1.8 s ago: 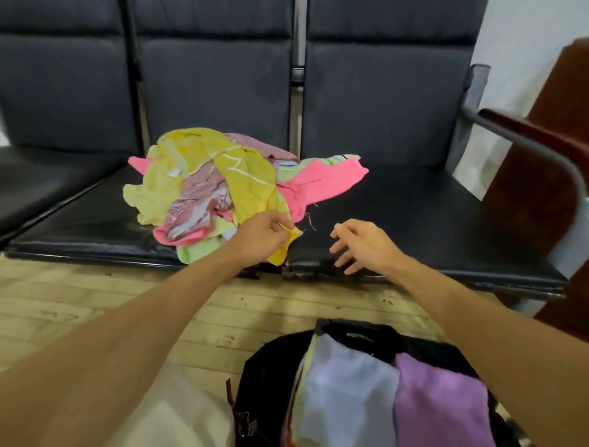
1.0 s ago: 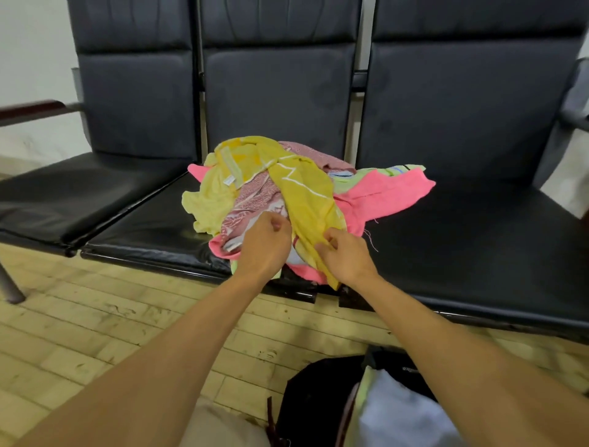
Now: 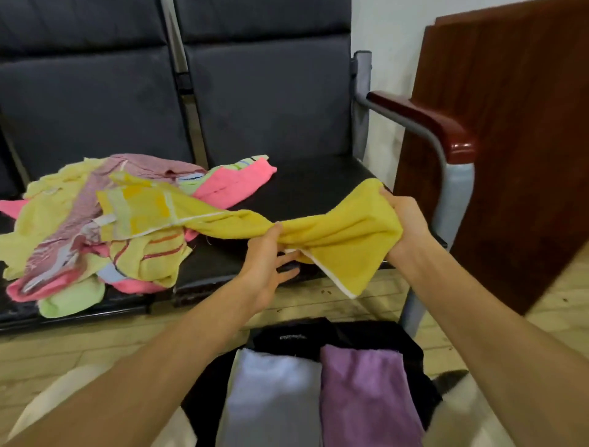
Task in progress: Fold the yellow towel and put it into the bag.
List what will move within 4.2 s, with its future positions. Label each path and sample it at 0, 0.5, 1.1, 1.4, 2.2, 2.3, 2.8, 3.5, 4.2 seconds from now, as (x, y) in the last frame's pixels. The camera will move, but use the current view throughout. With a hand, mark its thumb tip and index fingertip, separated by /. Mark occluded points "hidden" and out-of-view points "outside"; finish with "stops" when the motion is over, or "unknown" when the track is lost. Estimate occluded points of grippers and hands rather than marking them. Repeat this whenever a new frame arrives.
bright yellow towel with white pattern: (281, 230) (295, 250) (283, 276) (298, 284) (288, 313) (293, 317) (305, 285) (282, 350) (280, 217)
left hand: (282, 223)/(285, 229) (291, 247)/(295, 243) (290, 233)/(306, 244) (303, 294)/(289, 269) (300, 288)/(300, 299) (294, 284)/(289, 306) (232, 278)/(247, 255) (230, 295)/(224, 312) (140, 28)/(137, 32)
right hand: (372, 191)/(360, 196) (328, 258)/(329, 282) (331, 228)/(322, 236) (329, 257)/(317, 254) (311, 272)/(300, 272) (310, 279)/(299, 276) (389, 244)/(379, 230) (388, 254)/(394, 258) (398, 61)/(403, 60)

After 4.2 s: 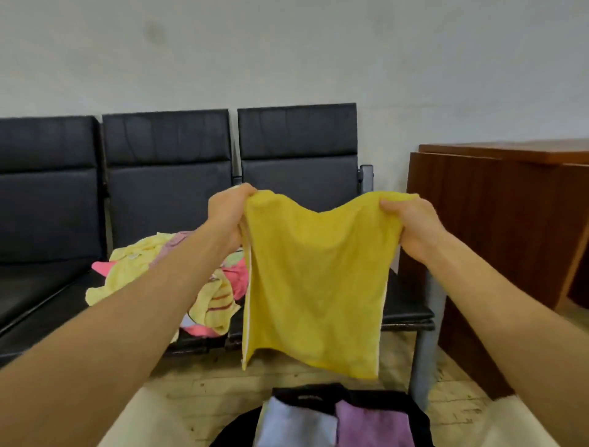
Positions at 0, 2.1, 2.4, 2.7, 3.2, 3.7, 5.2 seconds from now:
bright yellow towel with white pattern: (318, 281) (318, 264) (315, 259) (316, 287) (314, 294) (312, 293) (314, 298)
left hand: (258, 193)/(257, 194) (239, 198)/(233, 203) (246, 197)/(240, 201) (263, 247)/(258, 251) (264, 302)/(266, 294) (253, 286)/(256, 286) (283, 265)/(283, 265)
right hand: (377, 204)/(382, 199) (400, 199)/(396, 206) (380, 194)/(379, 198) (366, 247)/(363, 254) (361, 290)/(353, 289) (373, 270)/(367, 273) (356, 288)/(359, 293)

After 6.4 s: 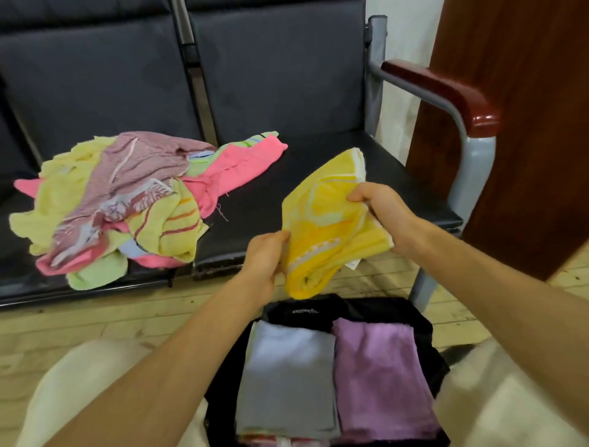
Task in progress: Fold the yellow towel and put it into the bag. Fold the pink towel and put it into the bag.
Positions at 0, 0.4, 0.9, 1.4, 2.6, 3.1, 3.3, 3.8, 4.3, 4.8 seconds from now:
bright yellow towel with white pattern: (329, 226) (333, 306) (384, 360) (381, 370) (390, 391) stops
dusty pink towel with leaf border: (124, 175) (124, 175) (124, 175) (124, 175) (124, 175) (89, 170) (80, 166) (123, 185) (236, 165) (304, 224)
left hand: (287, 234)/(292, 239) (298, 285)/(300, 281) (348, 332)/(339, 332) (352, 349)/(330, 334) (109, 220)/(121, 214) (72, 220)/(81, 227) (58, 203)/(75, 209) (113, 200)/(122, 214) (194, 184)/(205, 187) (294, 217)/(302, 205)
right hand: (346, 199)/(332, 197) (367, 271)/(355, 268) (414, 344)/(416, 333) (403, 369)/(413, 348) (179, 204)/(179, 199) (155, 217)/(153, 213) (153, 213)/(149, 212) (158, 191)/(158, 189) (248, 166)/(239, 164) (323, 194)/(316, 211)

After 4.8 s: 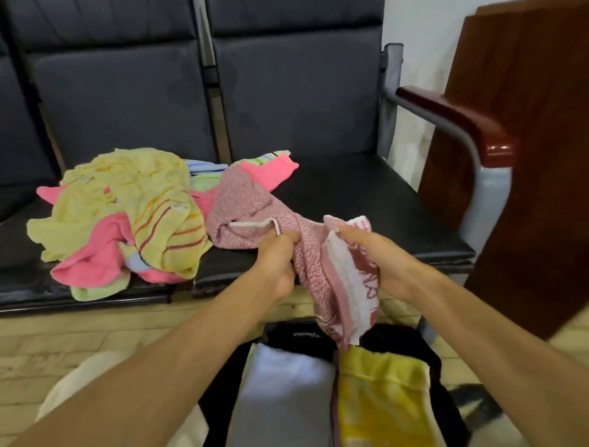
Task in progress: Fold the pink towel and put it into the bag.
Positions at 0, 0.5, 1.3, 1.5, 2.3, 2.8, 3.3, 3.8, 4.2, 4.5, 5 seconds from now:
dusty pink towel with leaf border: (308, 249) (322, 288) (336, 295) (330, 295) (336, 291) (338, 263) (337, 281) (333, 207) (317, 224) (320, 227) (322, 228)
left hand: (299, 240)/(307, 228) (310, 250)/(322, 253) (308, 286)/(316, 292) (304, 265)/(316, 270) (237, 224)/(252, 221) (195, 200)/(210, 203) (203, 201)/(199, 198) (153, 99)/(168, 95) (151, 110)/(150, 97) (146, 118)/(156, 115) (136, 113)/(148, 112)
right hand: (329, 219)/(321, 235) (340, 257)/(324, 281) (367, 294)/(358, 275) (360, 288)/(349, 279) (404, 225)/(381, 234) (446, 207)/(435, 208) (458, 215)/(468, 207) (503, 70)/(486, 63) (463, 124)/(472, 103) (456, 142)/(472, 125) (460, 111)/(449, 99)

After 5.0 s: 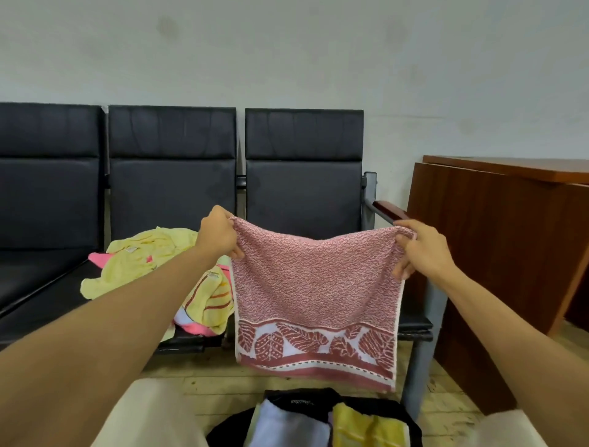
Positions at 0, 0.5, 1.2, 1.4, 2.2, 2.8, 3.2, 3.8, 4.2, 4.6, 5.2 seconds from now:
dusty pink towel with leaf border: (318, 302) (318, 267) (313, 300) (305, 295) (310, 299) (308, 301) (307, 305) (322, 307) (348, 311) (347, 304) (338, 302)
left hand: (226, 222)/(230, 221) (241, 212)/(241, 212) (261, 303)/(264, 301) (250, 300)/(255, 296) (249, 302)/(247, 311) (257, 306)/(244, 313) (250, 308)/(240, 309) (281, 269)/(278, 267) (349, 275)/(348, 276) (372, 299)/(375, 305) (306, 313)/(312, 312)
right hand: (399, 236)/(394, 229) (387, 205)/(381, 207) (366, 299)/(362, 299) (358, 292)/(352, 292) (366, 300)/(361, 308) (357, 298)/(375, 313) (357, 308)/(360, 303) (371, 307)/(367, 305) (374, 301)/(367, 303) (380, 295)/(363, 303) (355, 294)/(359, 297)

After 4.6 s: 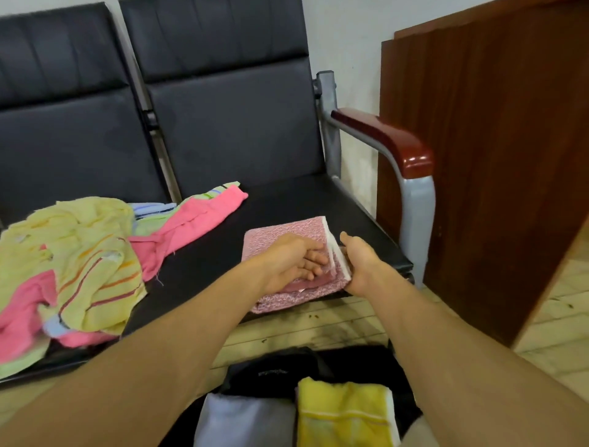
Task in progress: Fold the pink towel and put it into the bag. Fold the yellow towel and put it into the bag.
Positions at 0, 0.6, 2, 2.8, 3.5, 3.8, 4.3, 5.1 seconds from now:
dusty pink towel with leaf border: (293, 260) (274, 262) (242, 439) outside (244, 441) stops
pale yellow towel with red and orange stripes: (95, 261) (95, 261) (95, 261) (95, 261) (95, 261) (95, 261) (86, 253) (97, 229)
left hand: (322, 247)/(327, 255) (222, 289)/(231, 286) (215, 414)/(218, 409) (210, 427)/(178, 422) (169, 366)/(173, 371) (82, 325)/(95, 318) (19, 319)/(40, 305) (88, 262)/(105, 261)
right hand: (340, 237)/(319, 251) (301, 243)/(311, 245) (268, 425)/(273, 398) (265, 446)/(295, 424) (225, 354)/(222, 359) (155, 299)/(155, 303) (70, 304)/(96, 303) (164, 214)/(158, 205)

